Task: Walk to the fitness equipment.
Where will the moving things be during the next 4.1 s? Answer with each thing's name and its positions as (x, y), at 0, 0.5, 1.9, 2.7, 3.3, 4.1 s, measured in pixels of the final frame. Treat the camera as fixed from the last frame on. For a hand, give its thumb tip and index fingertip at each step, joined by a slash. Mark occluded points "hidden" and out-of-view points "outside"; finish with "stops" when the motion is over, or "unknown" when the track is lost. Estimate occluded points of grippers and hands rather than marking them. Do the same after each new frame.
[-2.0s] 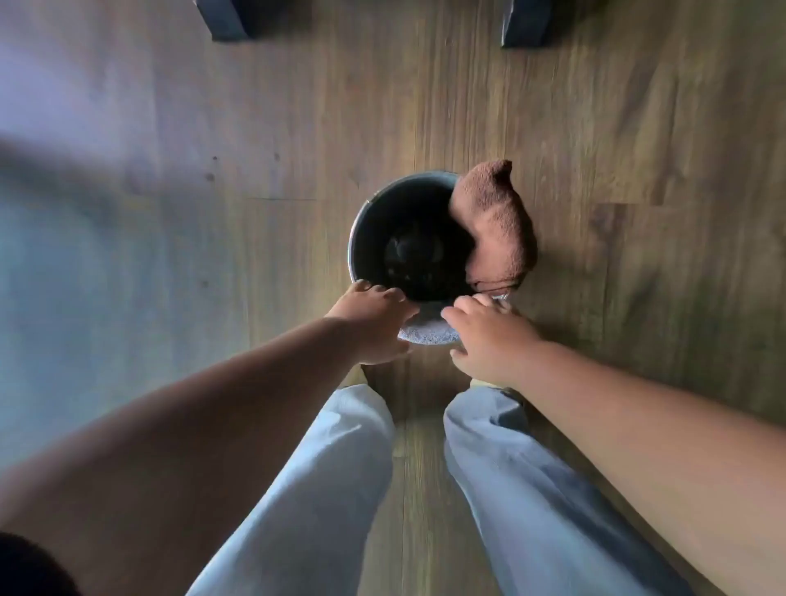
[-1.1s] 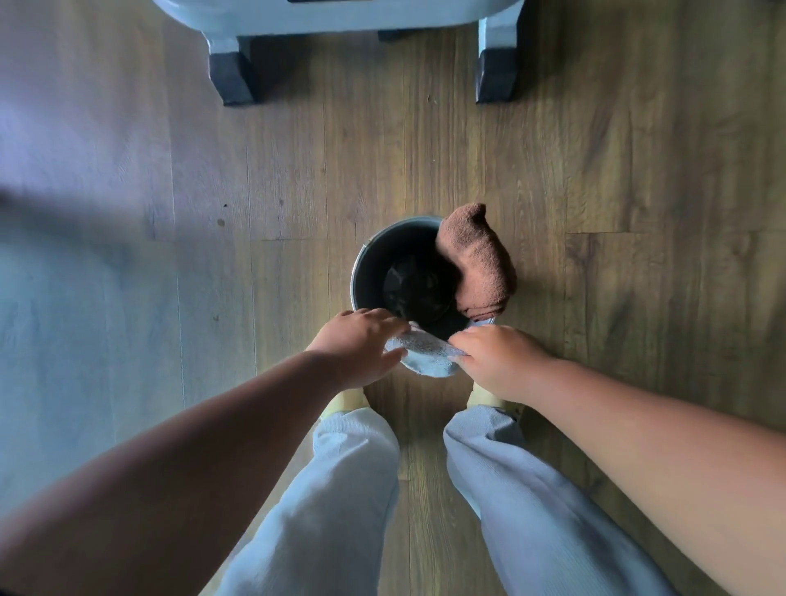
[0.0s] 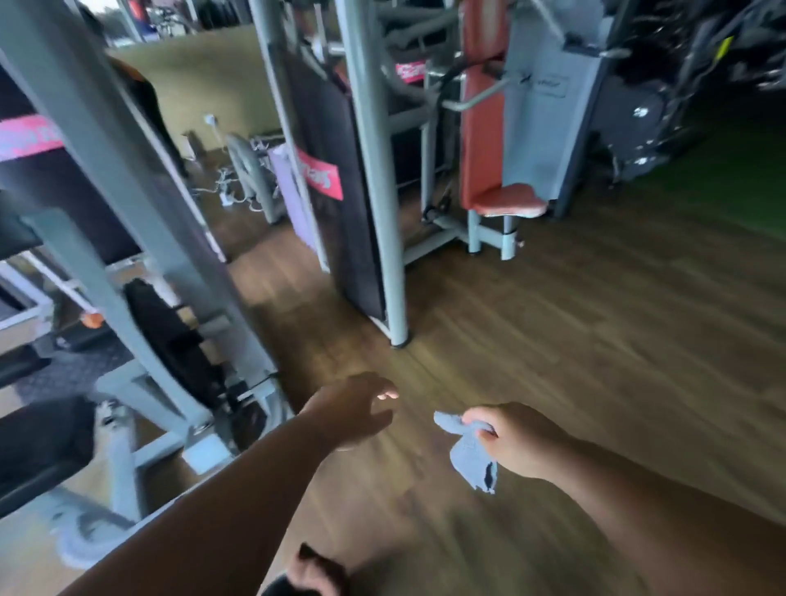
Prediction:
small grey towel: (473, 452) (651, 344) outside outside outside outside
left hand: (395, 408)/(399, 392) (573, 298)/(573, 294) (774, 110)/(771, 114) outside outside (760, 47)/(754, 51)
right hand: (481, 428)/(461, 418) (658, 328)/(657, 320) outside outside outside outside/(785, 41)

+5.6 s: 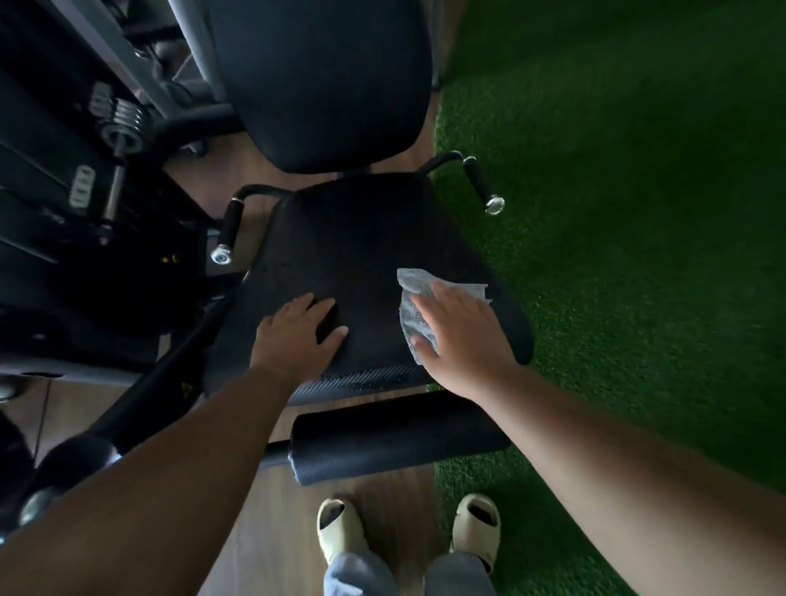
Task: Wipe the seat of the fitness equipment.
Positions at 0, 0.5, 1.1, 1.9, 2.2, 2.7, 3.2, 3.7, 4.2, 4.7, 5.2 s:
small grey towel: (436, 312) (460, 330) (474, 310) (423, 339) (468, 307) (466, 307) (456, 279) (457, 266) (440, 254) (438, 244) (431, 244)
left hand: (342, 325)/(328, 294) (339, 320)/(328, 290) (338, 320)/(327, 290) (338, 321)/(327, 290) (338, 320)/(327, 291) (337, 320)/(328, 288) (348, 289)/(336, 261) (352, 271)/(337, 246) (351, 271)/(337, 245) (351, 271)/(336, 244) (340, 259)/(329, 241)
right hand: (415, 337)/(414, 298) (435, 329)/(434, 300) (442, 297)/(446, 272) (403, 348)/(401, 313) (437, 290)/(445, 268) (432, 286)/(442, 264) (428, 264)/(436, 239) (431, 256)/(434, 234) (419, 253)/(423, 224) (416, 244)/(418, 220) (409, 245)/(409, 221)

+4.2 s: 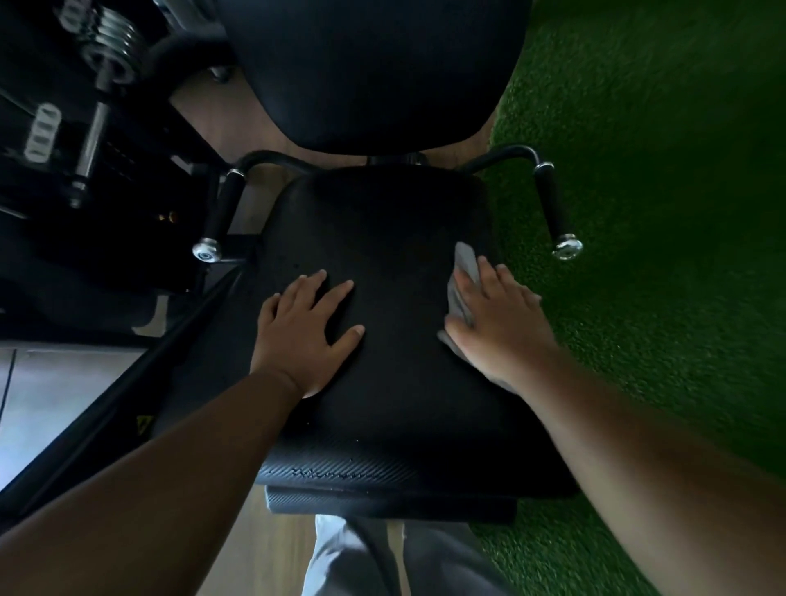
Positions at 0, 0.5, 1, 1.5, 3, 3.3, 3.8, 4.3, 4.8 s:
small grey towel: (479, 316) (480, 301) (470, 299) (476, 264) (461, 203) (413, 224) (413, 218) (390, 200) (420, 207)
left hand: (357, 325)/(345, 278) (357, 324)/(345, 277) (345, 301)/(337, 268) (350, 263)/(338, 227) (353, 260)/(342, 224) stops
right hand: (452, 312)/(464, 266) (449, 297)/(459, 257) (440, 295)/(447, 256) (450, 259)/(462, 227) (436, 192)/(456, 165) (401, 225)/(394, 198) (398, 224)/(385, 197) (364, 201)/(366, 180) (389, 200)/(391, 174)

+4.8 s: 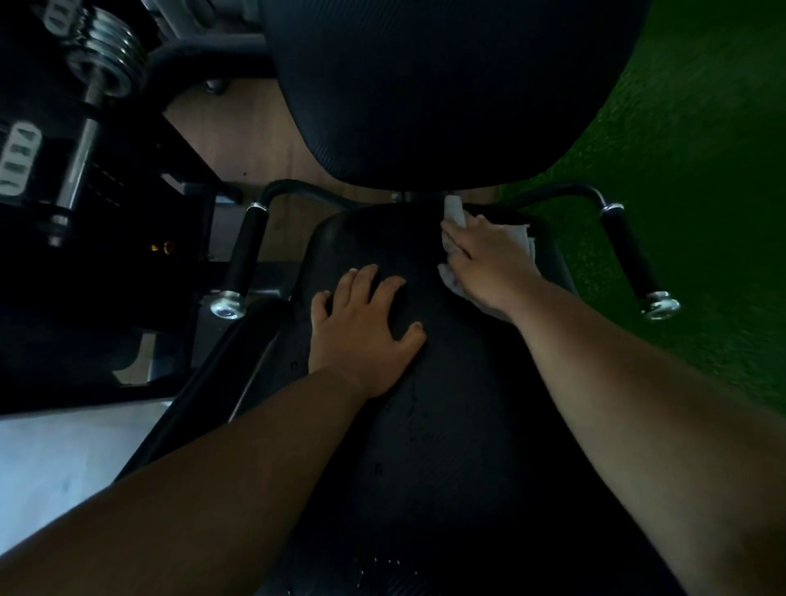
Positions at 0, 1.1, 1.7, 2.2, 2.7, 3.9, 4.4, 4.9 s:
small grey towel: (485, 254) (395, 226) (345, 245) (429, 254) (371, 315) (390, 268) (341, 301) (366, 273)
left hand: (417, 319)/(398, 274) (342, 316)/(301, 271) (342, 316)/(301, 271) (345, 316)/(304, 270) (387, 322)/(363, 280) (415, 319)/(400, 276) (319, 242)/(306, 238) (419, 272)/(399, 237)
right hand: (450, 247)/(447, 215) (353, 237)/(356, 208) (340, 255)/(323, 244) (412, 263)/(405, 238) (463, 270)/(462, 243) (466, 289)/(474, 250) stops

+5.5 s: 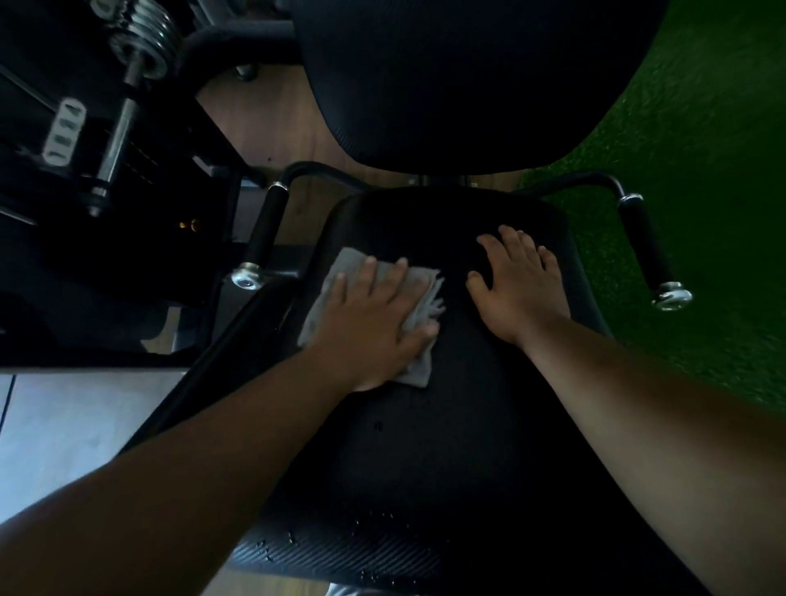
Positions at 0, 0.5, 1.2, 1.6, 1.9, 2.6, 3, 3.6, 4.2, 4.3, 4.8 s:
small grey towel: (373, 316) (358, 398) (319, 394) (334, 458) (354, 357) (393, 489) (333, 361) (376, 215) (325, 290) (308, 325) (234, 483)
left hand: (418, 317)/(406, 263) (425, 410)/(408, 334) (376, 385)/(361, 321) (393, 472)/(382, 389) (423, 363)/(395, 307) (435, 490)/(417, 413) (383, 354)/(344, 303) (382, 197)/(369, 197) (339, 292)/(332, 300) (328, 322)/(319, 331) (255, 487)/(235, 450)
right hand: (474, 271)/(484, 234) (481, 301)/(490, 258) (501, 368)/(502, 317) (501, 366)/(502, 317) (501, 367)/(503, 316) (499, 366)/(501, 315) (499, 367)/(502, 314) (439, 284)/(452, 237) (439, 286)/(451, 239) (439, 285)/(450, 239) (480, 426)/(484, 365)

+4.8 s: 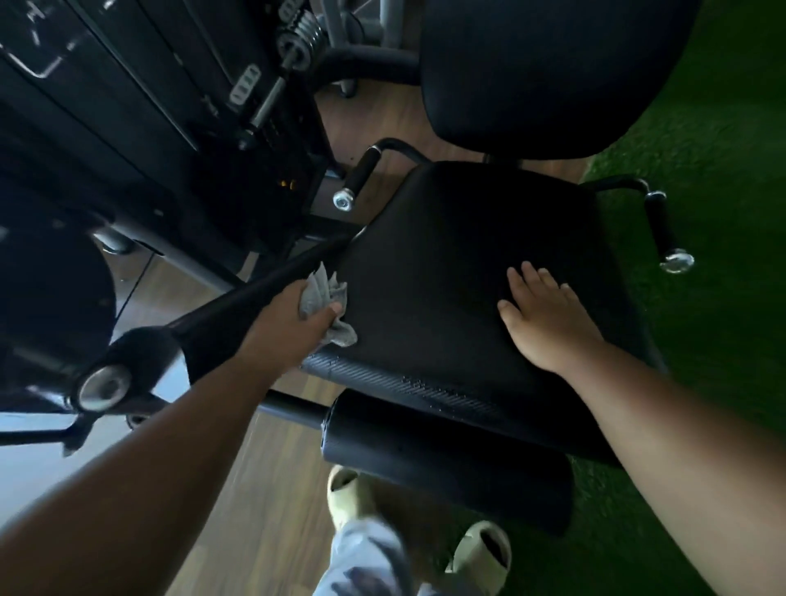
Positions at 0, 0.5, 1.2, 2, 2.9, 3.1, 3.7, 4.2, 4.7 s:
small grey towel: (323, 307) (318, 340) (408, 381) (453, 428) (445, 398) (451, 369) (591, 438) (635, 453) (623, 441)
left hand: (339, 308)/(326, 290) (329, 398)/(336, 312) (406, 421)/(413, 342) (450, 431)/(464, 371) (389, 373)/(414, 349) (374, 356)/(402, 343) (412, 343)/(422, 316) (414, 344)/(419, 319) (464, 350)/(462, 324)
right hand: (506, 303)/(515, 269) (511, 336)/(522, 298) (522, 339)/(518, 318) (529, 377)/(534, 343) (478, 380)/(462, 375) (411, 370)/(424, 336) (558, 413)/(575, 377) (594, 432)/(619, 395) (652, 435)/(665, 402)

